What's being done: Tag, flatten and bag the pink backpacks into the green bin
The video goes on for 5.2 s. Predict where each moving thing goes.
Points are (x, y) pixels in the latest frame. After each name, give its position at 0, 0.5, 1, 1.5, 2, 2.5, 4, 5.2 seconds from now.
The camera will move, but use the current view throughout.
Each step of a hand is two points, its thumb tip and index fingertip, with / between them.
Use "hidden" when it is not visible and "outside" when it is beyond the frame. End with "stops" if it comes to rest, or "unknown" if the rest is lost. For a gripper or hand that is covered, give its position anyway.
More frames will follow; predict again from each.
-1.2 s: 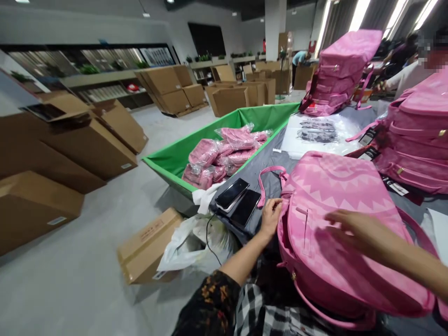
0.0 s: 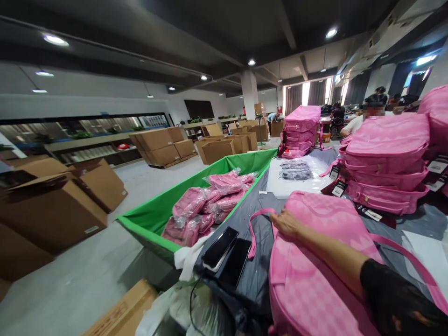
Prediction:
pink patterned backpack: (326, 266) (332, 241) (343, 261) (325, 247) (323, 243) (331, 245) stops
right hand: (274, 221)/(272, 222) (388, 318)/(379, 301) (425, 303)/(414, 299) (389, 259)/(383, 256) (389, 319)/(375, 315) outside (388, 321)/(367, 313) (277, 293)/(274, 297)

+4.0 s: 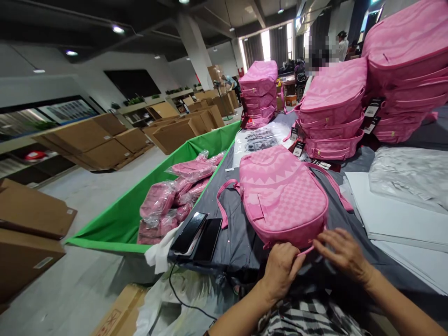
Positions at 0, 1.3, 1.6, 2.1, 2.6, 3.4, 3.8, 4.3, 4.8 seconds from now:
pink patterned backpack: (282, 198) (282, 198) (276, 199) (266, 200) stops
translucent white tissue sheet: hidden (414, 270) (414, 270) (417, 264) (430, 269) (339, 313) (329, 280) (293, 286) (289, 272)
left hand: (305, 254)/(301, 257) (284, 249)/(276, 236) unknown
right hand: (322, 242)/(309, 242) (237, 253)/(235, 257) (301, 260)/(297, 253) (407, 250)/(413, 251) (421, 247)/(421, 248) (336, 276)/(328, 270) (321, 239)/(322, 235) (274, 245)/(289, 251) (276, 250)/(285, 250)

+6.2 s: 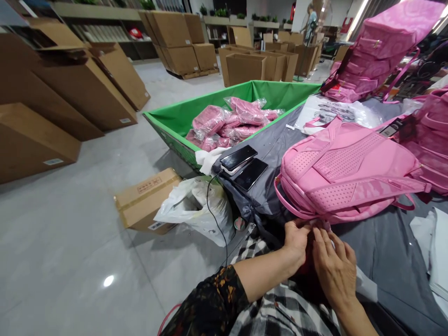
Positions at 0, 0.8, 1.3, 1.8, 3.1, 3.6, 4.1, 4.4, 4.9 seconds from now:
translucent white tissue sheet: (358, 278) (365, 282) (368, 275) (365, 278) (349, 284) (348, 277) (335, 269) (334, 269) (338, 273)
red hang tag bundle: (308, 271) (316, 271) (318, 276) hidden hidden (319, 275) (311, 272) (309, 271) (312, 273)
left hand: (319, 221)/(314, 222) (320, 227)/(314, 220) (321, 224)/(316, 220) (333, 233)/(333, 234) (332, 231)/(332, 226) (332, 233)/(323, 232) (313, 229)/(318, 229) stops
right hand: (319, 244)/(314, 228) (325, 222)/(326, 225) (323, 226)/(321, 230) (323, 228)/(320, 231) (331, 223)/(329, 227) outside unknown

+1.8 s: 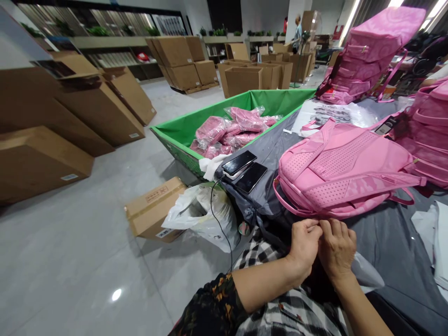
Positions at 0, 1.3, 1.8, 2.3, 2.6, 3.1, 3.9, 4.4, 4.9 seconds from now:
translucent white tissue sheet: (363, 269) (347, 276) (348, 271) (337, 265) (336, 265) (340, 268) (336, 267) (336, 261) (334, 258)
strip of clear tape: hidden hidden hidden hidden outside outside (330, 223) hidden hidden
left hand: (329, 227)/(330, 228) (328, 225)/(330, 222) (330, 228)/(323, 229) (313, 226)/(318, 226) (312, 227)/(318, 226) (315, 227)/(320, 227) (333, 226)/(331, 223) (328, 223)/(328, 228) (332, 223)/(328, 225)
right hand: (322, 224)/(319, 227) (328, 219)/(328, 222) outside unknown

